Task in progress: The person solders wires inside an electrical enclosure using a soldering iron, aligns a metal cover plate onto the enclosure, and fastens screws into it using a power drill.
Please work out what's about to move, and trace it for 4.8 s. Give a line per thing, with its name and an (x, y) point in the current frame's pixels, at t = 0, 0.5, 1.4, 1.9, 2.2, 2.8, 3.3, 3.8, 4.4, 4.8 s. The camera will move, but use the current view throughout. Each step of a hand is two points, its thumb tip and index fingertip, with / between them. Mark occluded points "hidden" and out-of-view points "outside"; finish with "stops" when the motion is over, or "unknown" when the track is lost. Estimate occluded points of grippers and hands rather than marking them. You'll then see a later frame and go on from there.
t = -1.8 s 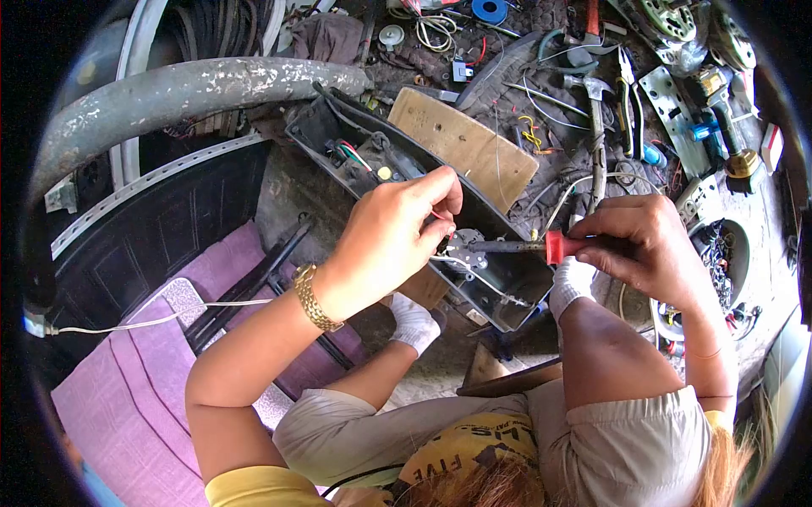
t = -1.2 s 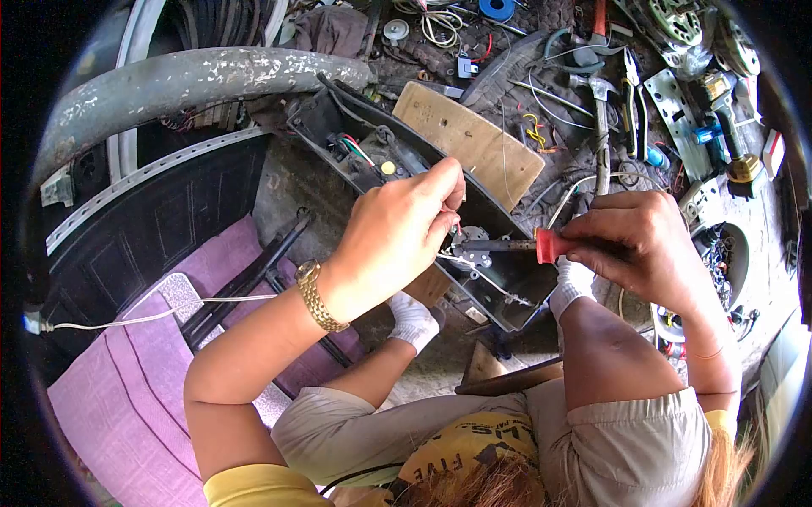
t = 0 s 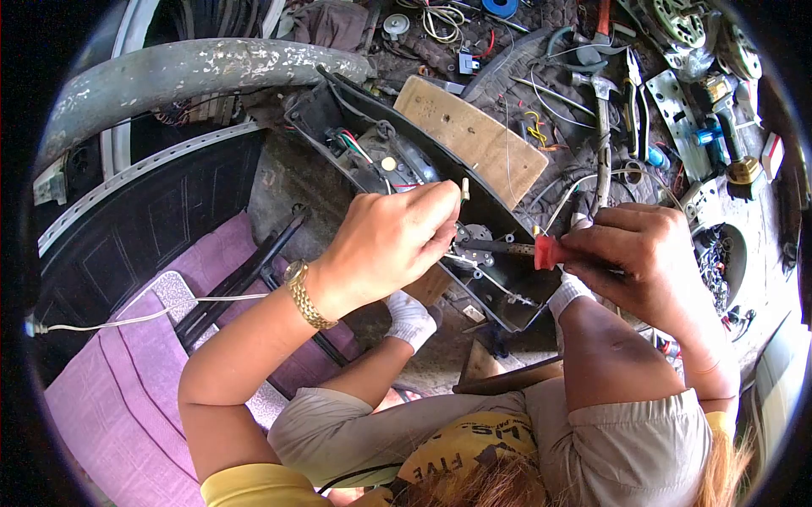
red-handled soldering iron: (544, 252) (544, 253) (598, 224) (727, 157) (780, 223) (751, 213) (745, 197) stops
red wire: (409, 186) (408, 186) (410, 187) hidden hidden hidden hidden (413, 184) (442, 185) (445, 191)
left hand: (453, 230)/(434, 220) (447, 237)/(438, 225) (449, 237)/(431, 234) (453, 239)/(429, 232) (446, 238)/(436, 230) (453, 234)/(439, 220) (450, 228)/(439, 193) (447, 229)/(450, 189) (434, 233)/(443, 230) (434, 238)/(437, 234)
right hand: (579, 268)/(579, 246) (580, 266)/(580, 246) (626, 239)/(630, 222) (738, 186)/(735, 167) (775, 224)/(771, 225) (781, 213)/(782, 212) (491, 228)/(488, 208) (475, 231)/(469, 215) (481, 241)/(477, 225) (480, 246)/(478, 227)

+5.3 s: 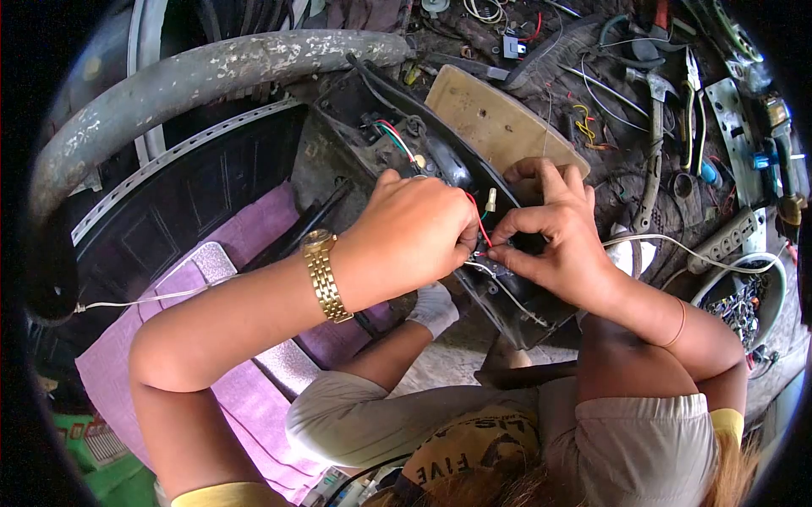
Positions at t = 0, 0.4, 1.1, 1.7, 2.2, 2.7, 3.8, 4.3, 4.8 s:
left hand: (456, 250)/(454, 243) (459, 258)/(452, 251) (471, 254)/(462, 246) (481, 266)/(460, 254) (465, 253)/(447, 249) (464, 258)/(448, 251) (465, 248)/(453, 239) (462, 252)/(457, 247) (469, 244)/(451, 242)
right hand: (506, 258)/(505, 238) (502, 264)/(501, 247) (500, 270)/(498, 252) (500, 270)/(491, 253) (499, 257)/(492, 241) (493, 261)/(489, 249) (501, 242)/(486, 228) (500, 227)/(485, 212) (523, 241)/(508, 229)

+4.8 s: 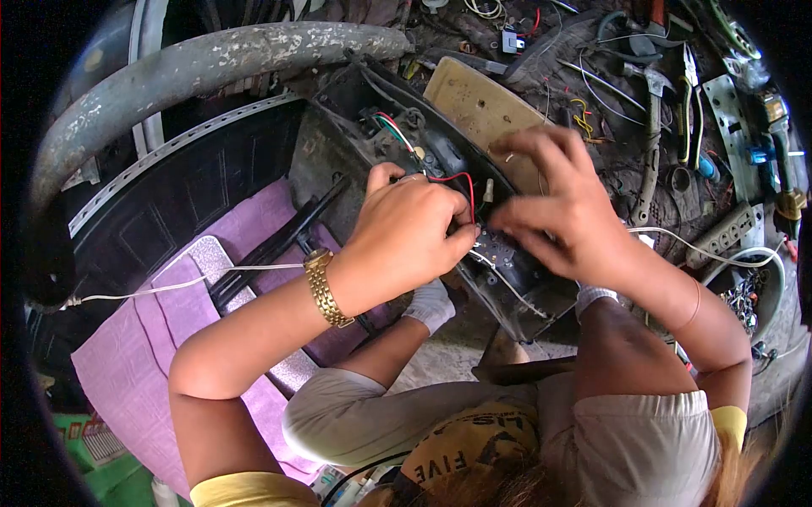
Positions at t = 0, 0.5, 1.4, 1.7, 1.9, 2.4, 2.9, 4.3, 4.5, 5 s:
left hand: (468, 232)/(450, 231) (468, 231)/(451, 228) (479, 251)/(452, 240) (470, 251)/(453, 236) (466, 252)/(452, 233) (462, 252)/(451, 237) (466, 254)/(453, 242) (458, 247)/(454, 245) (460, 248)/(455, 241) (474, 245)/(460, 236)
right hand: (523, 228)/(508, 215) (526, 263)/(502, 243) (520, 231)/(497, 217) (519, 232)/(501, 220) (511, 234)/(494, 224) (504, 221)/(484, 210) (507, 222)/(492, 212) (507, 225)/(497, 213) (507, 225)/(497, 213) (505, 222)/(502, 204)

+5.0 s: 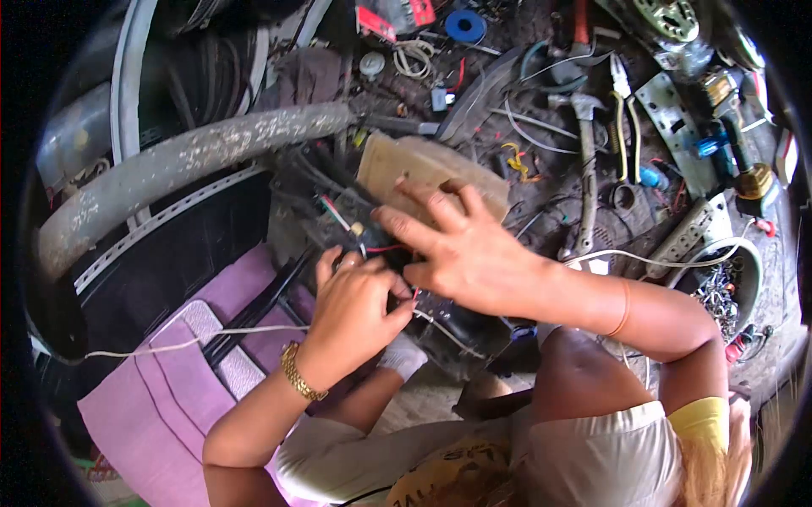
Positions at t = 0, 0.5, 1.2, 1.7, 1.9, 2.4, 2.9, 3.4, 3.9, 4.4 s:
red-handled soldering iron: (764, 227) (764, 227) (764, 227) (758, 209) (781, 222) (722, 261) (511, 316) (492, 323) (485, 328) (485, 328)
red wire: (396, 247) (410, 262) stops
thin silver solder wire: hidden hidden (518, 295) (447, 197) (393, 294) (366, 207) stops
left hand: (407, 305)/(395, 298) (408, 311)/(399, 300) (506, 291)/(512, 286) (431, 206)/(432, 191) (383, 303)/(373, 294) (388, 309)/(382, 306) (379, 300)/(373, 299) (379, 286)/(376, 290) (383, 291)/(377, 292) (385, 291)/(378, 292)
right hand: (424, 285)/(422, 269) (465, 264)/(455, 242) (788, 258)/(785, 257) (761, 195)/(755, 199) (777, 219)/(773, 216) (734, 295)/(748, 270) (539, 341)/(530, 321) (517, 343)/(507, 323) (509, 351)/(497, 329) (508, 349)/(496, 328)

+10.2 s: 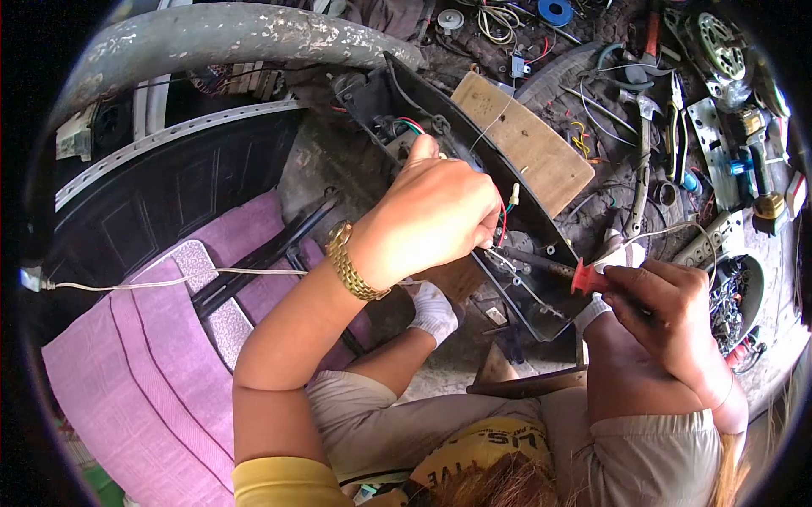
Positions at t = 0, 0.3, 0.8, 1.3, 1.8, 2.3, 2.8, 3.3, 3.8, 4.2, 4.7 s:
red-handled soldering iron: (584, 276) (584, 277) (585, 276) (584, 276) (584, 276) (606, 265) (591, 274) (589, 275) (593, 269) (590, 274) (588, 275)

